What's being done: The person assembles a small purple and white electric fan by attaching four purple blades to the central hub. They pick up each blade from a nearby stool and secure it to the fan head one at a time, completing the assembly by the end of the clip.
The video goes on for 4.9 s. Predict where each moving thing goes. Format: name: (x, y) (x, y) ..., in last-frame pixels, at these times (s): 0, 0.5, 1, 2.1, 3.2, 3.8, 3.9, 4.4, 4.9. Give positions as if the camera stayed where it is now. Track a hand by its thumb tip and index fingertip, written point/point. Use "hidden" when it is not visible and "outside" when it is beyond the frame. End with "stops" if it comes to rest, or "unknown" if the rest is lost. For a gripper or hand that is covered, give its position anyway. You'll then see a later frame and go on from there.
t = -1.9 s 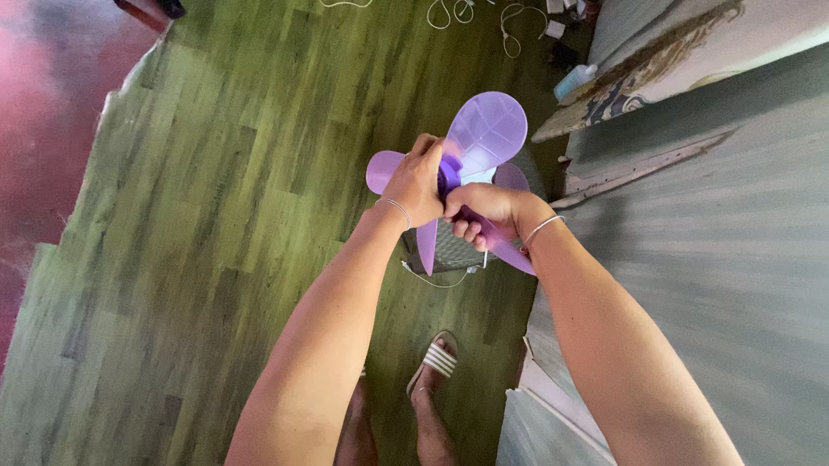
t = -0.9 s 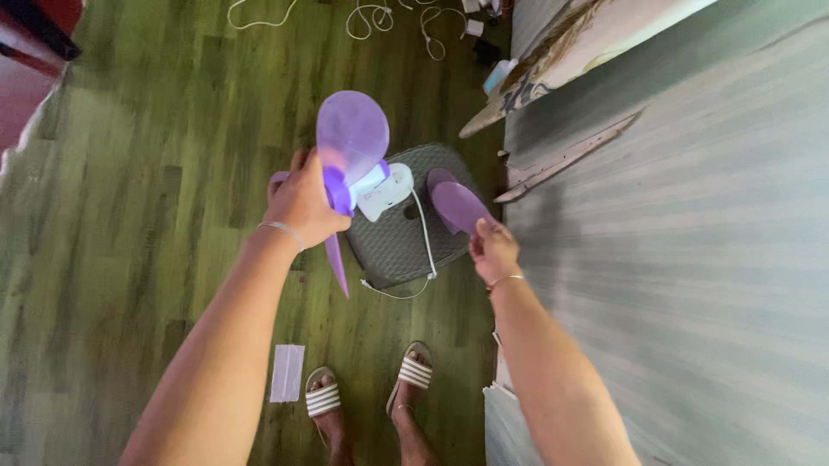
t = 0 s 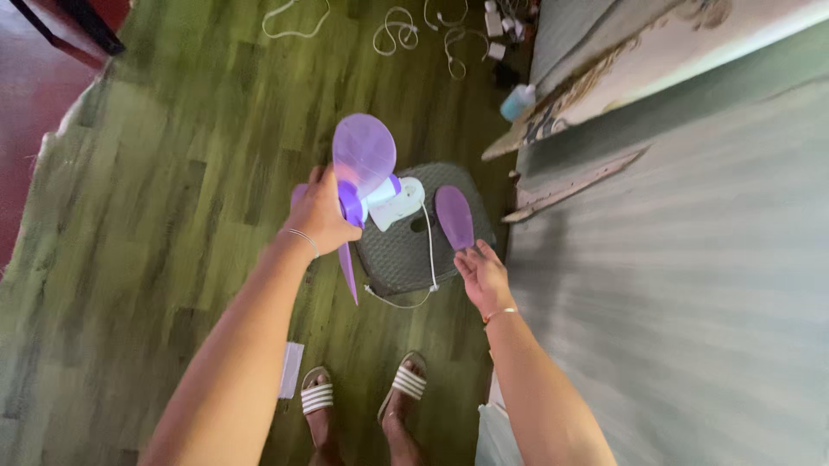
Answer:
purple and white fan body: (373, 199) (373, 207) (377, 205) (383, 201) (389, 207) (370, 216) (364, 224) (358, 233) (337, 225)
translucent purple fan blade: (364, 151) (382, 156) (392, 151) (494, 171) (462, 219) stops
translucent purple fan blade: (348, 272) (352, 274) (365, 277) (361, 271) (379, 278) (391, 268) (388, 270) (403, 348) (403, 370)
translucent purple fan blade: (299, 195) (306, 205) (315, 209) (309, 200) hidden hidden (338, 315) (295, 338) (269, 345)
left hand: (354, 232)/(343, 172) (365, 238)/(348, 175) (383, 230)/(362, 170) (370, 233)/(370, 185) (382, 244)/(370, 201) (395, 236)/(351, 205) (392, 238)/(343, 208) (380, 262)/(347, 213) (365, 253)/(328, 200)
right hand: (472, 253)/(479, 242) (407, 192)/(427, 160) (364, 156)/(358, 148) (485, 196)/(495, 190) (463, 238)/(465, 225) (381, 285)/(386, 250) (378, 282)/(382, 261) (356, 293)/(343, 287) (327, 283)/(342, 294)

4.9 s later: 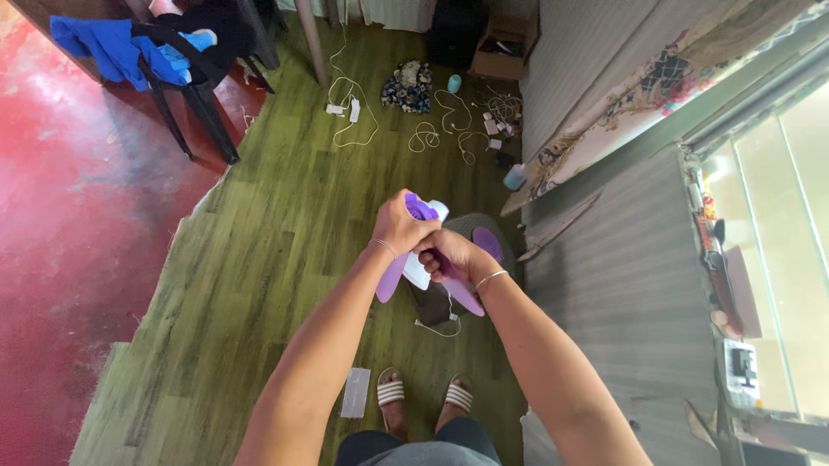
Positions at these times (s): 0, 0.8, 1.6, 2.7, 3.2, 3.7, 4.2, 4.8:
purple and white fan body: (422, 214) (419, 198) (374, 211) (367, 240) (367, 243) (367, 242) (378, 240) (378, 219)
translucent purple fan blade: (460, 291) (461, 300) (522, 243) (482, 252) (457, 262) (453, 258) (470, 253) (470, 253)
translucent purple fan blade: (390, 278) (389, 257) (369, 256) (405, 260) (403, 248) (406, 245) (416, 235) (414, 208)
left hand: (437, 223)/(416, 204) (412, 192)/(398, 181) (382, 186)/(361, 180) (357, 221)/(341, 233) (356, 230)/(342, 246) (357, 230)/(343, 246) (362, 225)/(348, 239) (362, 195)/(349, 191)
right hand: (416, 247)/(425, 250) (418, 243)/(418, 245) (559, 227)/(554, 221) (493, 270)/(494, 269) (466, 277)/(467, 276) (475, 273)/(474, 269) (473, 229)/(470, 225) (409, 241)/(409, 182)

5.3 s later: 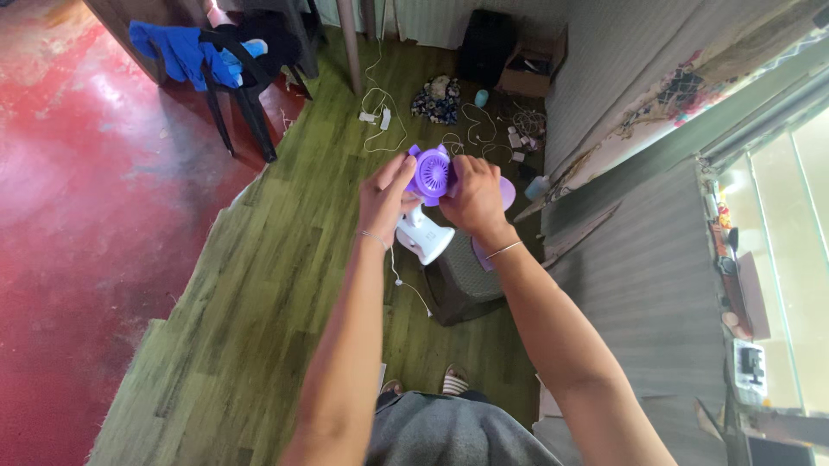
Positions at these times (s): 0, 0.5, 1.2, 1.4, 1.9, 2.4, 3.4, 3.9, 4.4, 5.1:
purple and white fan body: (425, 197) (454, 188) (475, 187) (478, 187) (474, 190) (501, 200) (493, 217) (494, 205) (508, 240) (512, 231)
translucent purple fan blade: (495, 193) (492, 189) (515, 192) (518, 195) (526, 194) (580, 207) (576, 208) (545, 158) (546, 134) (534, 129)
left hand: (410, 164)/(408, 153) (462, 211)/(443, 140) (475, 177)/(474, 156) (481, 181)/(475, 157) (482, 179)/(468, 161) (506, 220)/(497, 146) (516, 192)/(501, 169) (509, 178)/(478, 154) (528, 216)/(494, 175) (538, 225)/(521, 182)
right hand: (444, 197)/(453, 166) (474, 195)/(487, 175) (489, 198)/(523, 181) (493, 205)/(523, 185) (499, 206)/(522, 165) (520, 204)/(532, 176) (513, 209)/(522, 185) (572, 166)/(564, 183) (541, 156)/(530, 155) (540, 143)/(529, 145)

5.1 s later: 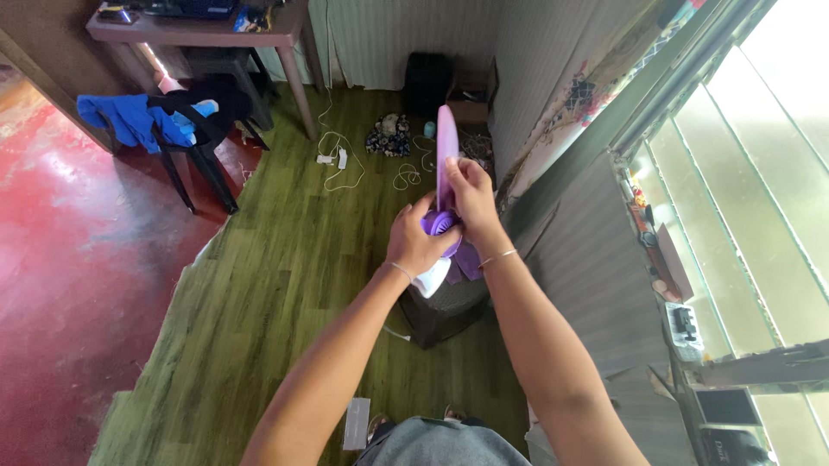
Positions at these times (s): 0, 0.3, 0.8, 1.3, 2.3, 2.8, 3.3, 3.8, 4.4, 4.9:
purple and white fan body: (439, 239) (387, 260) (382, 267) (415, 251) (370, 239) (373, 247) (370, 252) (374, 247) (379, 233) (379, 198)
translucent purple fan blade: (447, 149) (442, 151) (441, 149) (481, 115) (497, 248) (446, 278) (426, 287) (436, 268) stops
left hand: (460, 230)/(441, 195) (462, 236)/(448, 227) (455, 236)/(441, 224) (432, 227)/(417, 222) (370, 222)/(357, 214) (371, 239)/(357, 235) (367, 247)/(353, 245) (372, 241)/(359, 239) (371, 201)/(359, 184) (372, 171)/(356, 159)
right hand: (450, 159)/(444, 163) (432, 181)/(449, 161) (435, 180)/(445, 167) (462, 131)/(468, 142) (506, 262)/(506, 266) (455, 288)/(457, 288) (434, 300)/(435, 297) (423, 281)/(422, 280) (409, 249)/(404, 249) (420, 230)/(417, 230)

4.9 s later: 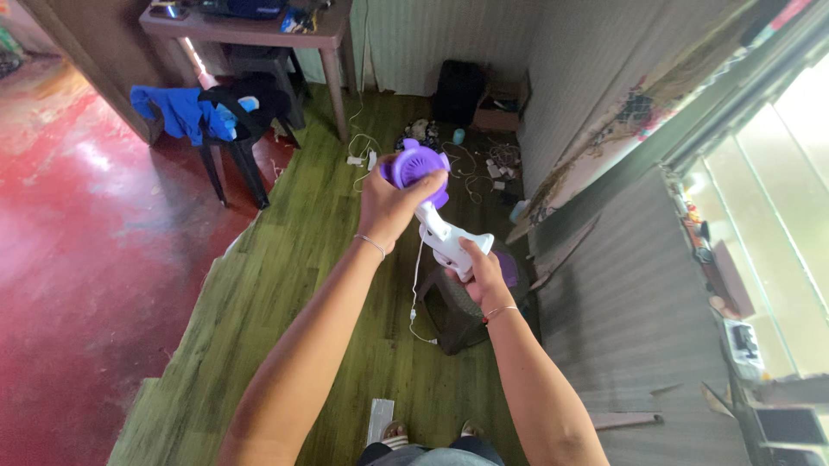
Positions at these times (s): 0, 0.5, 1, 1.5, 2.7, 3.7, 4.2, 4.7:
purple and white fan body: (430, 205) (466, 187) (468, 195) (460, 169) (451, 184) (451, 203) (456, 212) (423, 233)
left hand: (439, 176)/(417, 163) (498, 164)/(471, 139) (500, 187)/(466, 150) (470, 203)/(403, 137) (450, 211)/(431, 203) (457, 208)/(422, 172) (456, 208)/(442, 153) (440, 218)/(416, 177)
right hand: (464, 240)/(459, 240) (478, 228)/(485, 218) (482, 230)/(493, 222) (483, 229)/(484, 233) (480, 165)/(503, 128) (467, 182)/(493, 164) (490, 187)/(500, 170) (587, 232)/(581, 226)

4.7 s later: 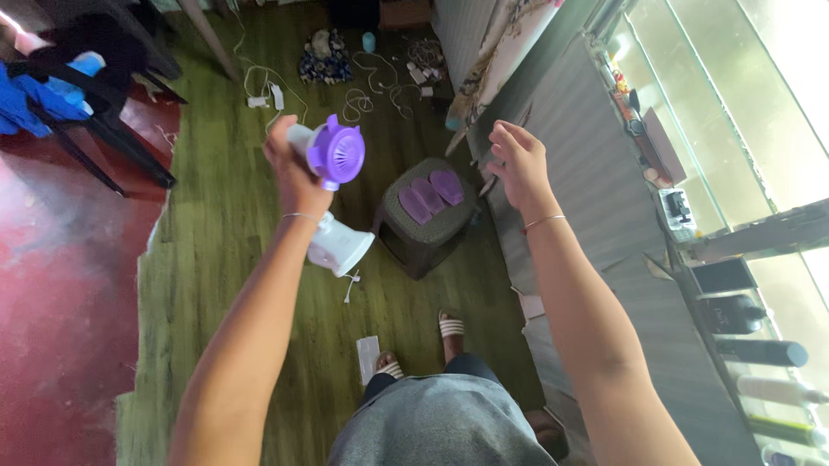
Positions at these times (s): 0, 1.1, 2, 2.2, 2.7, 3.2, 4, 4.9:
purple and white fan body: (326, 179) (331, 214) (355, 235) (353, 236) (353, 238) (355, 239) (357, 204) (392, 166)
translucent purple fan blade: (413, 205) (413, 205) (413, 205) (413, 205) (413, 205) (395, 202) (407, 134) (451, 64)
left hand: (340, 155)/(293, 115) (321, 188)/(285, 177) (341, 219)/(305, 210) (344, 223)/(312, 220) (350, 233)/(315, 232) (350, 234)/(318, 237) (344, 196)/(304, 202) (372, 154)/(334, 145)
right hand: (500, 129)/(495, 123) (476, 165)/(471, 161) (460, 196)/(457, 191) (441, 210)/(438, 205) (411, 231)/(420, 220) (408, 229)/(411, 230) (417, 168)/(412, 160) (436, 92)/(431, 95)

